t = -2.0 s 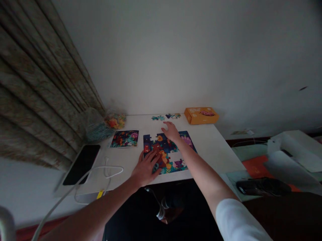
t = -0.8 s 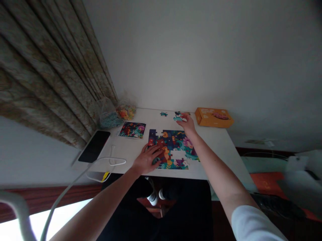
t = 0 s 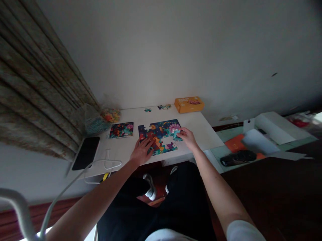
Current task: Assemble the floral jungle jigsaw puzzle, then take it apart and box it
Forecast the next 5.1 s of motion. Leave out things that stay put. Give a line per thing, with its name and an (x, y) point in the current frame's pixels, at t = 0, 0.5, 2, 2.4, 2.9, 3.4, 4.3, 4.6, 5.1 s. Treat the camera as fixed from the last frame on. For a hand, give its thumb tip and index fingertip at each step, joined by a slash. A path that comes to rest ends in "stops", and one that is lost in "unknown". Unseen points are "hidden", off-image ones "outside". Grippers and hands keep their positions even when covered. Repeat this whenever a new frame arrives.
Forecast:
light teal puzzle piece: (177, 133) (172, 137) (171, 136) (174, 135) (174, 136) (172, 136) stops
left hand: (152, 149)/(154, 142) (152, 149)/(154, 142) (175, 149)/(173, 140) (176, 149)/(175, 139) (176, 148)/(175, 138) (176, 149)/(175, 141) (169, 151)/(171, 144) (170, 151)/(172, 145) (152, 152)/(154, 143)
right hand: (176, 134)/(178, 131) (172, 136)/(169, 134) (174, 137)/(170, 135) (178, 135)/(173, 132) (177, 135)/(173, 132) (176, 135)/(173, 133) (172, 140)/(169, 136) (172, 140)/(168, 138) (173, 140)/(169, 138)

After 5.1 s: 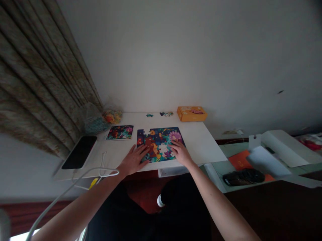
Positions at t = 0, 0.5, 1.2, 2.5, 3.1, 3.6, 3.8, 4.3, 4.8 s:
blue-green puzzle piece: (149, 115) (149, 115) (150, 118) (170, 154) (164, 150) (164, 149) (164, 149) hidden hidden
left hand: (149, 159)/(151, 149) (147, 158)/(148, 148) (147, 158)/(148, 149) (168, 165)/(171, 152) (164, 156)/(165, 148) (164, 153)/(165, 148) (163, 152)/(166, 148) (163, 153)/(166, 148) (164, 156)/(169, 150)
right hand: (172, 148)/(167, 146) (156, 126)/(154, 123) (151, 119)/(150, 115) (170, 157)/(171, 152) (179, 147)/(178, 144) stops

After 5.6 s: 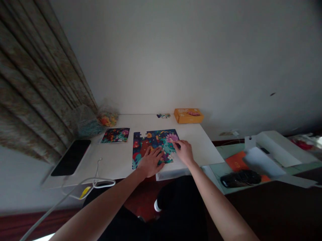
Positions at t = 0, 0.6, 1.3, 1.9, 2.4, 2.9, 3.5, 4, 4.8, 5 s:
white flower puzzle piece: (164, 116) (163, 116) (170, 120) (180, 154) (174, 157) stops
dark navy puzzle piece: (159, 116) (159, 116) (159, 116) (159, 116) (159, 116) (159, 116) (159, 116) (159, 116) (162, 116) (160, 123)
left hand: (165, 163)/(165, 153) (164, 165)/(165, 154) (164, 164)/(165, 154) (164, 163)/(167, 155) (169, 164)/(170, 156) (171, 165)/(173, 158) (170, 163)/(173, 157) (158, 122)/(157, 118) (162, 117)/(160, 117) (159, 124)/(157, 123)
right hand: (174, 144)/(173, 144) (163, 120)/(164, 114) (169, 122)/(168, 120) (180, 155)/(182, 151) (175, 155)/(176, 153) (174, 164)/(170, 158) (187, 138)/(187, 136) (188, 136)/(192, 133) stops

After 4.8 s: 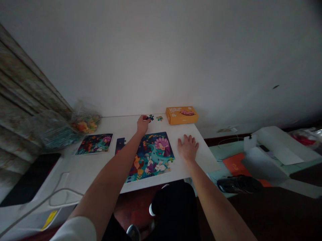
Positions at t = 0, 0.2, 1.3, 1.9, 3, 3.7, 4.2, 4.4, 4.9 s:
dark navy puzzle piece: (150, 118) (147, 127) (122, 144) (127, 140) (127, 141) hidden hidden hidden hidden
green and yellow puzzle piece: (159, 118) (159, 118) (159, 118) (159, 118) (159, 118) (159, 118) (159, 118) (158, 122) (167, 130)
left hand: (151, 119)/(148, 118) (146, 128)/(144, 127) (124, 145)/(125, 141) (129, 139)/(131, 137) (134, 157)/(135, 146) (132, 155)/(134, 148) stops
right hand: (180, 139)/(185, 135) (181, 139)/(185, 136) (139, 160)/(141, 154) (138, 160)/(140, 154) (138, 160)/(140, 154) (155, 126)/(156, 122) (157, 120)/(159, 117) (156, 121)/(159, 121) (160, 131)/(164, 131)

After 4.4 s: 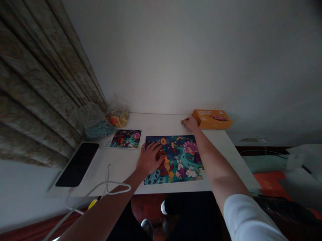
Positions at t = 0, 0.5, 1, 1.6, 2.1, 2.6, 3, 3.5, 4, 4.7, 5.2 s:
floral jungle jigsaw puzzle: (173, 158) (173, 158) (173, 158) (173, 158) (173, 158) (173, 158) (173, 158) (179, 158) (204, 156) (212, 156) (206, 152)
green and yellow puzzle piece: (183, 123) (198, 134) (210, 169) (202, 170) (202, 168) (203, 168) (203, 168) hidden hidden hidden hidden
right hand: (182, 121)/(184, 121) (192, 134)/(194, 133) (208, 172)/(207, 165) (203, 174)/(201, 168) (197, 182)/(195, 169) (197, 180)/(195, 169) (196, 179)/(196, 170) (203, 175)/(200, 172) (231, 172)/(227, 171) (240, 169)/(240, 164) (234, 169)/(234, 163)

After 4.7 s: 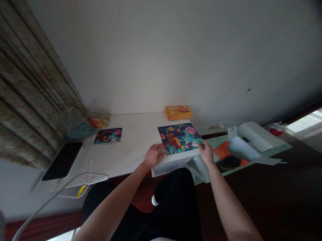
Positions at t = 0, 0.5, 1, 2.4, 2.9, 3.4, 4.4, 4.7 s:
floral jungle jigsaw puzzle: (180, 138) (177, 137) (154, 142) (146, 144) (147, 144) (148, 145) (147, 148) (148, 151)
navy and pink chunk of puzzle pieces: hidden hidden hidden (162, 126) (164, 126) (162, 125) (151, 128) (149, 128)
left hand: (163, 152)/(165, 148) (138, 147)/(139, 144) (138, 145)/(138, 141) (131, 131)/(126, 128) (135, 129)/(131, 127) (137, 129)/(132, 127) (146, 132)/(144, 129) (144, 128)/(142, 129)
right hand: (199, 143)/(200, 141) (195, 144)/(195, 141) (172, 148)/(174, 145) (160, 126)/(164, 127) (163, 123)/(163, 128) (160, 125)/(160, 128) (149, 126)/(151, 126) (145, 127)/(148, 128)

